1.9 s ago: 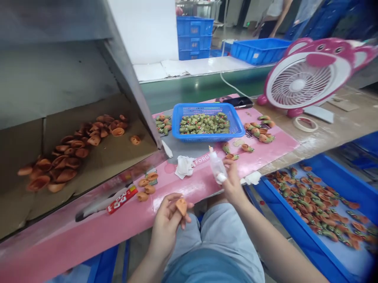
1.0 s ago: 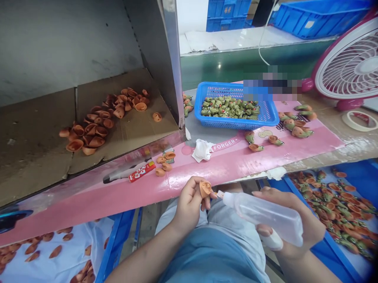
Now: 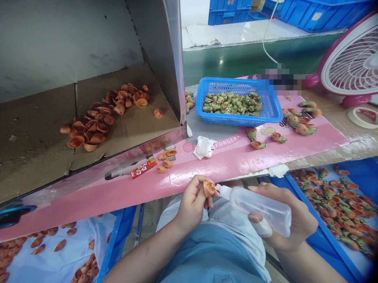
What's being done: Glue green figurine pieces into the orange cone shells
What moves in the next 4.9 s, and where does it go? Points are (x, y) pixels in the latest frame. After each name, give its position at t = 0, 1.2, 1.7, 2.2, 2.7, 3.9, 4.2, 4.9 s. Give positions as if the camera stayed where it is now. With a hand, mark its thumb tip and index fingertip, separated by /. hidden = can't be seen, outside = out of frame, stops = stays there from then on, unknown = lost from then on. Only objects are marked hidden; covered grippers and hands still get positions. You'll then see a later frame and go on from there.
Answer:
translucent glue bottle: (258, 208) (257, 207) (256, 205) (256, 202) (254, 201) (255, 205) (256, 204) (225, 148)
orange cone shell: (209, 188) (205, 185) (205, 184) (205, 185) (208, 187) (208, 186) (208, 186) (184, 171)
left hand: (213, 183)/(211, 186) (207, 180)/(208, 182) (207, 181)/(207, 182) (206, 181)/(207, 183) (209, 183)/(210, 185) (210, 183)/(210, 185) (210, 182)/(210, 184) (190, 170)/(190, 171)
right hand: (249, 210)/(256, 194) (247, 208)/(253, 195) (246, 205)/(253, 193) (246, 203)/(253, 191) (246, 202)/(253, 188) (245, 207)/(252, 192) (246, 206)/(253, 191) (227, 156)/(231, 147)

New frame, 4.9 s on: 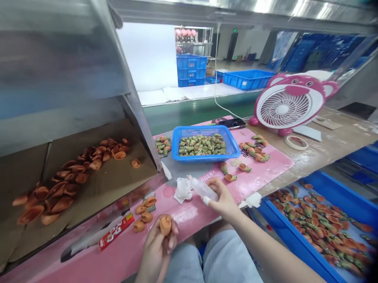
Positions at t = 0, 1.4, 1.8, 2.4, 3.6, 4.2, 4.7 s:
translucent glue bottle: (203, 189) (198, 177) stops
orange cone shell: (165, 226) hidden hidden (194, 235) (198, 246) (201, 257) (198, 259)
green figurine piece: hidden hidden (215, 135) (203, 229) (205, 245) (210, 257) (204, 255)
right hand: (205, 198)/(207, 188) (207, 144)/(207, 141) (211, 134)/(212, 131) (211, 237)/(201, 222) (215, 257)/(202, 243) (219, 271)/(206, 258) (213, 266)/(202, 255)

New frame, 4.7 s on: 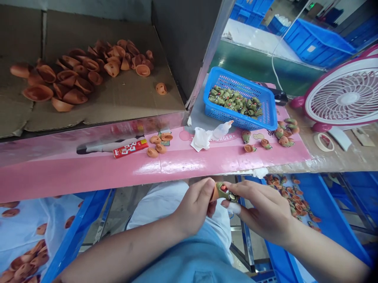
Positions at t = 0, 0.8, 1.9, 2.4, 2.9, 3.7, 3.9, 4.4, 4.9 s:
orange cone shell: (214, 192) (216, 195) (217, 186) (215, 184) (214, 182) (214, 179) (214, 180) (218, 179) (218, 179)
green figurine piece: (225, 191) (227, 195) (228, 186) (226, 183) (228, 183) (225, 185) stops
left hand: (212, 177)/(215, 201) (216, 182)/(217, 205) (216, 171)/(218, 194) (216, 167)/(217, 195) (207, 173)/(220, 172) (214, 176)/(220, 173) (217, 177)/(223, 176) (221, 178)/(226, 179) (221, 178)/(227, 180)
right hand: (230, 201)/(227, 190) (232, 203)/(229, 195) (228, 195)/(229, 184) (229, 193)/(227, 180) (230, 191)/(230, 185) (229, 193)/(226, 183) (227, 194)/(225, 185) (228, 194)/(228, 188) (229, 194)/(229, 187)

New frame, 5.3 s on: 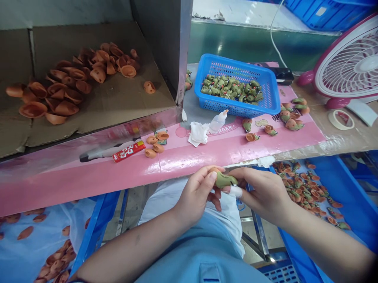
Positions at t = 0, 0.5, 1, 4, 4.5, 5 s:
translucent glue bottle: (218, 121) (218, 121) (218, 121) hidden (263, 192) (262, 191)
orange cone shell: (214, 173) (217, 178) (229, 141) (296, 144) stops
green figurine piece: (224, 180) (228, 175) (237, 146) (286, 144) stops
orange cone shell: (152, 140) (152, 140) (152, 140) (206, 169) stops
left hand: (216, 172)/(224, 172) (211, 171)/(223, 185) (198, 173)/(199, 162) (211, 164)/(209, 165) stops
right hand: (227, 188)/(226, 180) (229, 172)/(229, 180) (234, 149)/(236, 145) unknown

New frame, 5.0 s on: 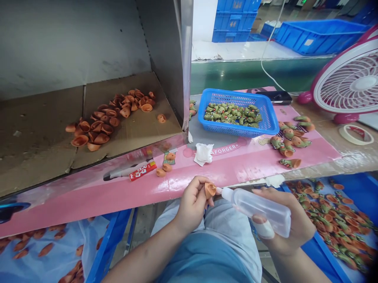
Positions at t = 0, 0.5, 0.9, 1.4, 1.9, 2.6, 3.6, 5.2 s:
translucent glue bottle: (258, 209) (255, 208) (255, 209) (255, 209) (256, 205) (257, 207) (255, 206) (227, 139)
right hand: (250, 214)/(260, 193) (249, 211)/(256, 193) (251, 211)/(255, 195) (250, 211)/(255, 196) (250, 208)/(258, 191) (249, 208)/(258, 190) (250, 208)/(256, 195) (260, 111)/(261, 106)

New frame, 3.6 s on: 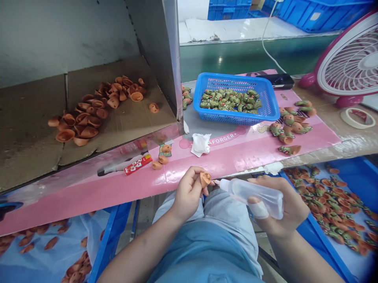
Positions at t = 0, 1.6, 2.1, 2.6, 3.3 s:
translucent glue bottle: (253, 196) (224, 128) stops
orange cone shell: (205, 179) hidden hidden (227, 184) (244, 195)
green figurine piece: hidden hidden hidden (302, 171) (262, 197)
right hand: (248, 198)/(255, 184) (260, 95)/(261, 90) (254, 92)/(258, 89) (289, 168)/(289, 164) (275, 204)/(265, 198)

